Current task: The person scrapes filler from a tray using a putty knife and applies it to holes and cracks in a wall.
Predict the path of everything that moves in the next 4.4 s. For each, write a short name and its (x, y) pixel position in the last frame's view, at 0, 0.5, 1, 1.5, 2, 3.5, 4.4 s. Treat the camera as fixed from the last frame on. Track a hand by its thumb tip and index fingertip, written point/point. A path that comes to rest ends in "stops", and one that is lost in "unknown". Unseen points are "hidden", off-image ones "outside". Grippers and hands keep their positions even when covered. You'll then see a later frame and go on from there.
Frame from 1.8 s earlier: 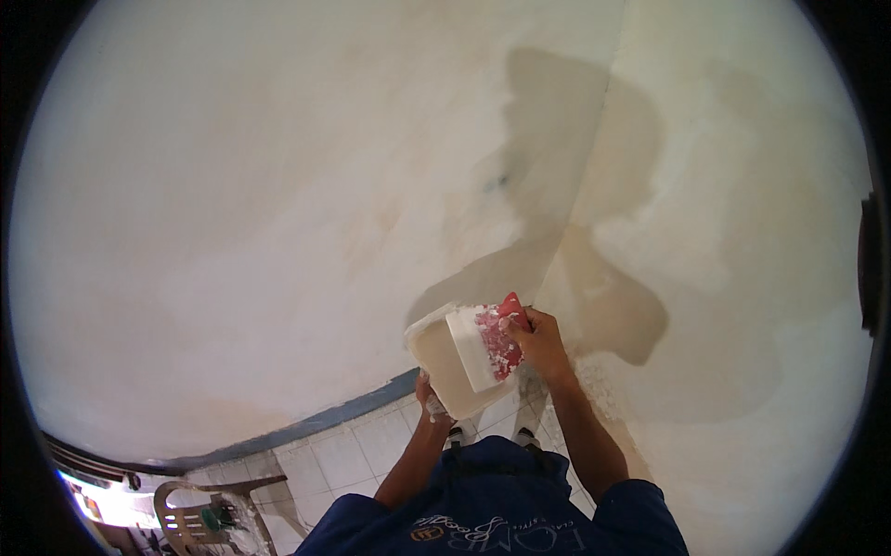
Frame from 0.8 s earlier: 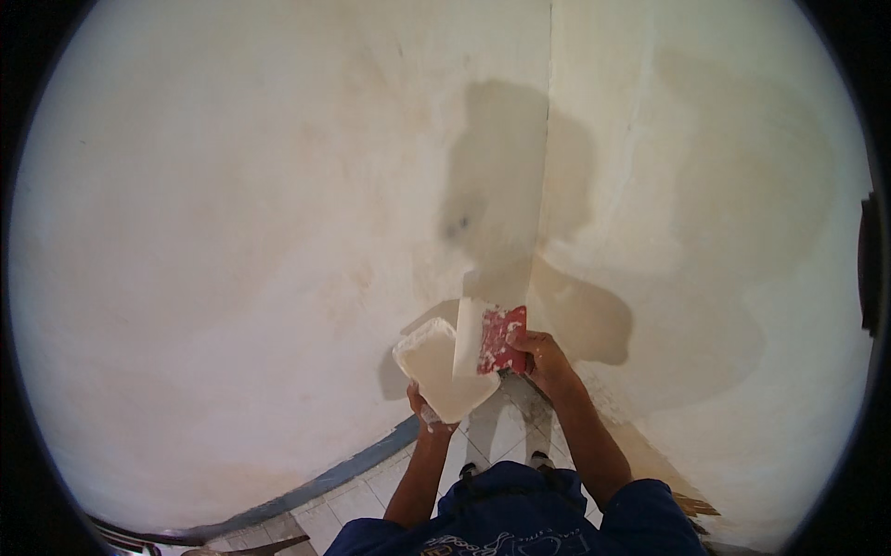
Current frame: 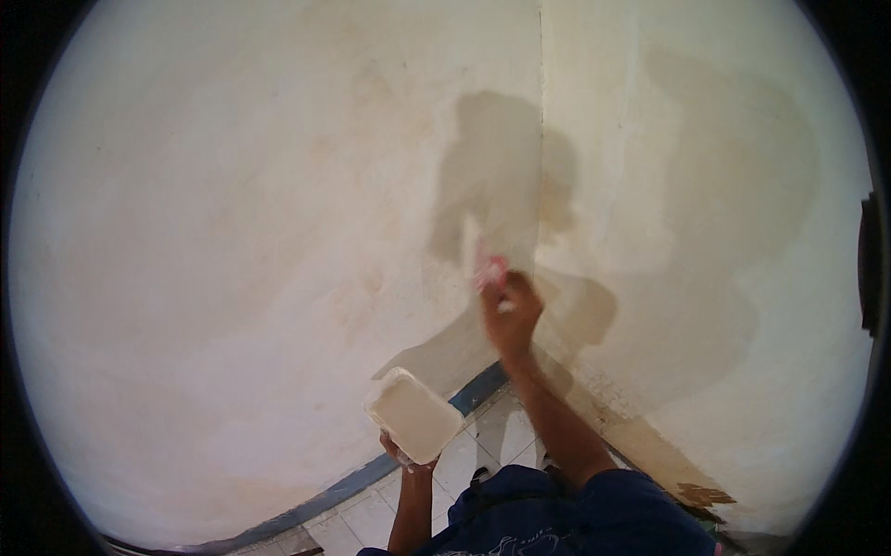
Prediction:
red putty knife: (484, 264) (428, 287) (448, 298) (510, 272) (572, 235) (561, 306) (594, 275)
white plastic filler tray: (414, 416) (419, 424) (439, 435) (449, 434) (503, 416) stops
left hand: (378, 430)/(399, 401) (383, 443)/(404, 406) (406, 452)/(426, 412) (417, 453)/(435, 408) (476, 435)/(487, 391) stops
right hand: (487, 282)/(487, 277) (442, 314)/(444, 307) (469, 324)/(469, 316) (516, 289)/(516, 282) (569, 258)/(572, 253) (570, 320)/(569, 317) (588, 283)/(589, 280)

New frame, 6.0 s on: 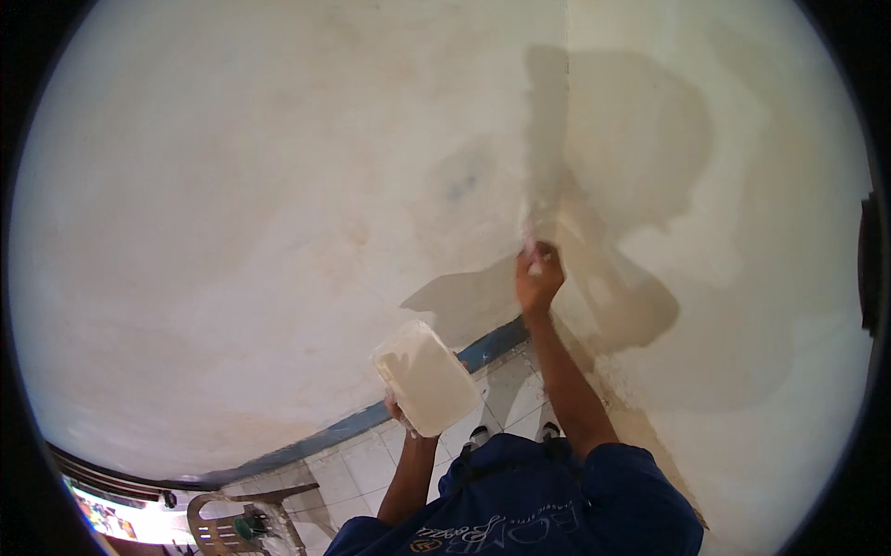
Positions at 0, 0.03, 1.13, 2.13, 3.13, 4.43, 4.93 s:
red putty knife: (532, 242) (542, 228) (400, 349) (452, 329) (452, 334) (396, 190) (357, 129)
white plastic filler tray: (425, 378) (425, 375) (402, 357) (419, 341) (419, 341) (382, 347) (357, 386)
left hand: (388, 393)/(420, 348) (388, 390)/(420, 345) (366, 366)/(393, 339) (384, 349)/(411, 321) (383, 348)/(416, 318) (343, 353)/(372, 325) (317, 393)/(343, 369)
right hand: (521, 248)/(524, 236) (530, 234)/(534, 223) (408, 340)/(415, 334) (466, 324)/(469, 326) (468, 334)/(467, 331) (414, 174)/(418, 196) (388, 125)/(380, 160)

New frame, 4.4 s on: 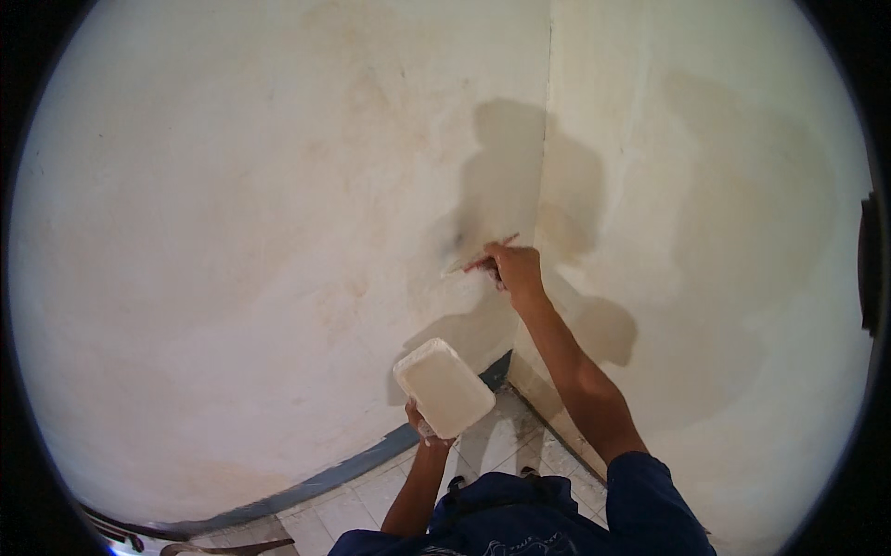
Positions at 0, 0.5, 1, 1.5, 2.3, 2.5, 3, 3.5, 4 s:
red putty knife: (476, 259) (482, 215) (456, 273) (485, 232) (462, 155) (519, 234) (485, 159) (525, 277) (450, 141)
white plastic filler tray: (444, 388) (419, 426) (409, 427) (409, 426) (421, 416) (410, 427) (415, 429) (426, 431) (406, 434)
left hand: (410, 397)/(431, 371) (380, 437)/(403, 412) (375, 438)/(399, 412) (374, 430)/(397, 409) (384, 425)/(416, 394) (373, 436)/(407, 403) (379, 437)/(410, 402) (388, 440)/(420, 405) (372, 441)/(402, 408)
right hand: (491, 246)/(495, 264) (509, 217)/(501, 241) (467, 258)/(465, 271) (488, 224)/(478, 250) (482, 145)/(470, 165) (526, 224)/(514, 241) (502, 132)/(510, 147) (529, 261)/(529, 276) (466, 126)/(467, 150)

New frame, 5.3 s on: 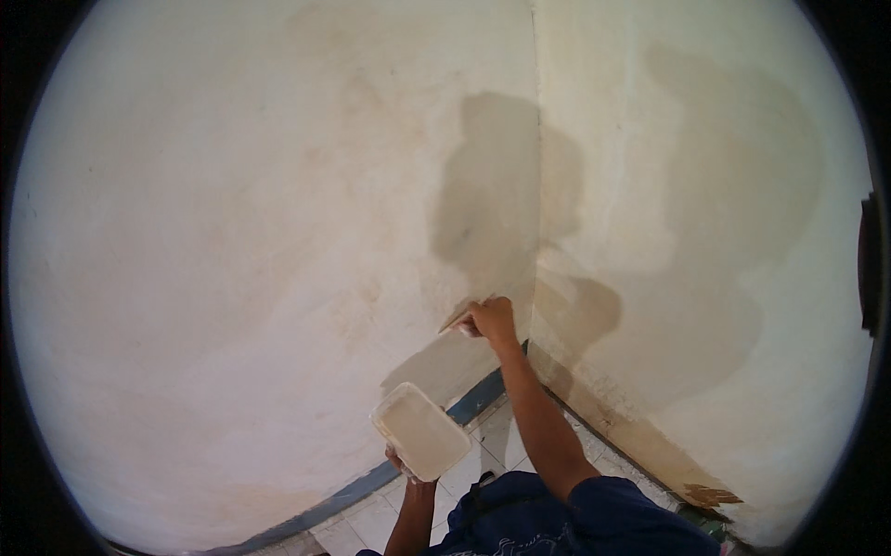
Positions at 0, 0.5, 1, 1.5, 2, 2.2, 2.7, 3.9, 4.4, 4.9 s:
red putty knife: (462, 316) (553, 270) (635, 176) (594, 264) (551, 277) (527, 259) (558, 215) (436, 149) (430, 242) (460, 281)
white plastic filler tray: (420, 432) (434, 435) (545, 421) (544, 407) (482, 431) (468, 436) (446, 442) (401, 445) (385, 449) (371, 442)
left hand: (388, 446)/(410, 409) (400, 449)/(423, 411) (518, 444)/(534, 395) (522, 430)/(531, 384) (451, 452)/(470, 407) (438, 456)/(459, 410) (413, 458)/(433, 416) (367, 460)/(393, 419) (346, 464)/(371, 429) (340, 450)/(367, 418)
right hand: (472, 302)/(473, 314) (570, 270)/(560, 272) (639, 197)/(639, 182) (608, 255)/(602, 269) (557, 257)/(555, 278) (533, 239)/(533, 262) (572, 199)/(559, 228) (466, 124)/(467, 156) (431, 207)/(435, 228) (462, 256)/(468, 277)

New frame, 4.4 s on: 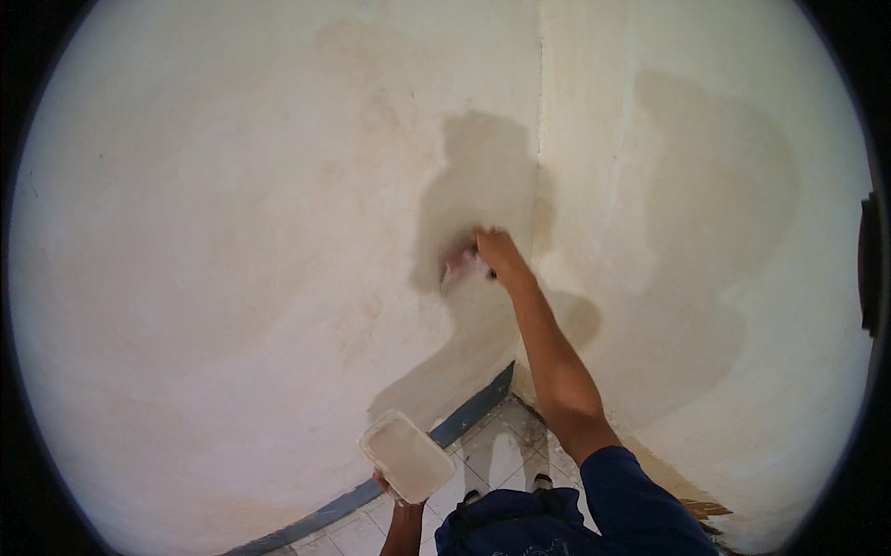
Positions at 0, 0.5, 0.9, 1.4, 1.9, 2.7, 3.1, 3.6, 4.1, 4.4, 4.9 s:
red putty knife: (461, 260) (484, 296) (462, 169) (502, 367) (544, 337) (556, 330) (557, 313) (552, 332) (541, 264) (517, 239) (529, 267)
white plastic filler tray: (406, 456) (393, 449) (400, 445) (463, 406) (517, 364) (548, 339) (535, 329) (516, 335) (518, 348) (501, 375) (465, 415)
left hand: (370, 471)/(392, 437) (362, 458)/(387, 426) (368, 455)/(394, 423) (428, 414)/(448, 391) (493, 370)/(505, 353) (532, 343)/(540, 333) (518, 332)/(526, 321) (497, 342)/(508, 324) (489, 360)/(497, 335) (469, 390)/(487, 362) (429, 432)/(450, 405)
right hand: (463, 229)/(465, 248) (487, 274)/(491, 293) (496, 154)/(499, 179) (523, 365)/(531, 376) (557, 334)/(553, 333) (561, 320)/(564, 323) (566, 299)/(564, 305) (566, 328)/(568, 331) (559, 264)/(560, 273) (529, 215)/(532, 225) (547, 257)/(542, 263)

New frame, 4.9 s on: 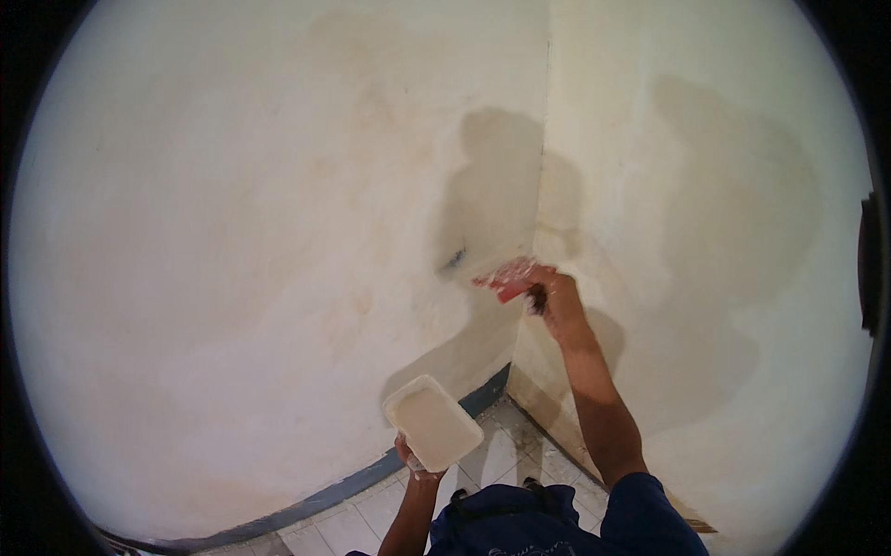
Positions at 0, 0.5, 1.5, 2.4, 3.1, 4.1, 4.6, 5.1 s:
red putty knife: (508, 275) (458, 231) (487, 197) (545, 226) (569, 185) (612, 233) (598, 263) (504, 290)
white plastic filler tray: (433, 423) (432, 421) (437, 450) (425, 460) (486, 450) (481, 454) (480, 460) (458, 471)
left hand: (394, 436)/(419, 410) (396, 441)/(415, 412) (395, 461)/(419, 438) (387, 471)/(408, 449) (451, 463)/(471, 435) (443, 470)/(467, 437) (447, 476)/(462, 436) (423, 487)/(446, 447)
right hand: (529, 266)/(523, 272) (476, 202)/(478, 216) (516, 170)/(519, 196) (580, 207)/(576, 233) (596, 159)/(593, 192) (639, 212)/(636, 242) (607, 265)/(603, 259) (494, 324)/(501, 299)

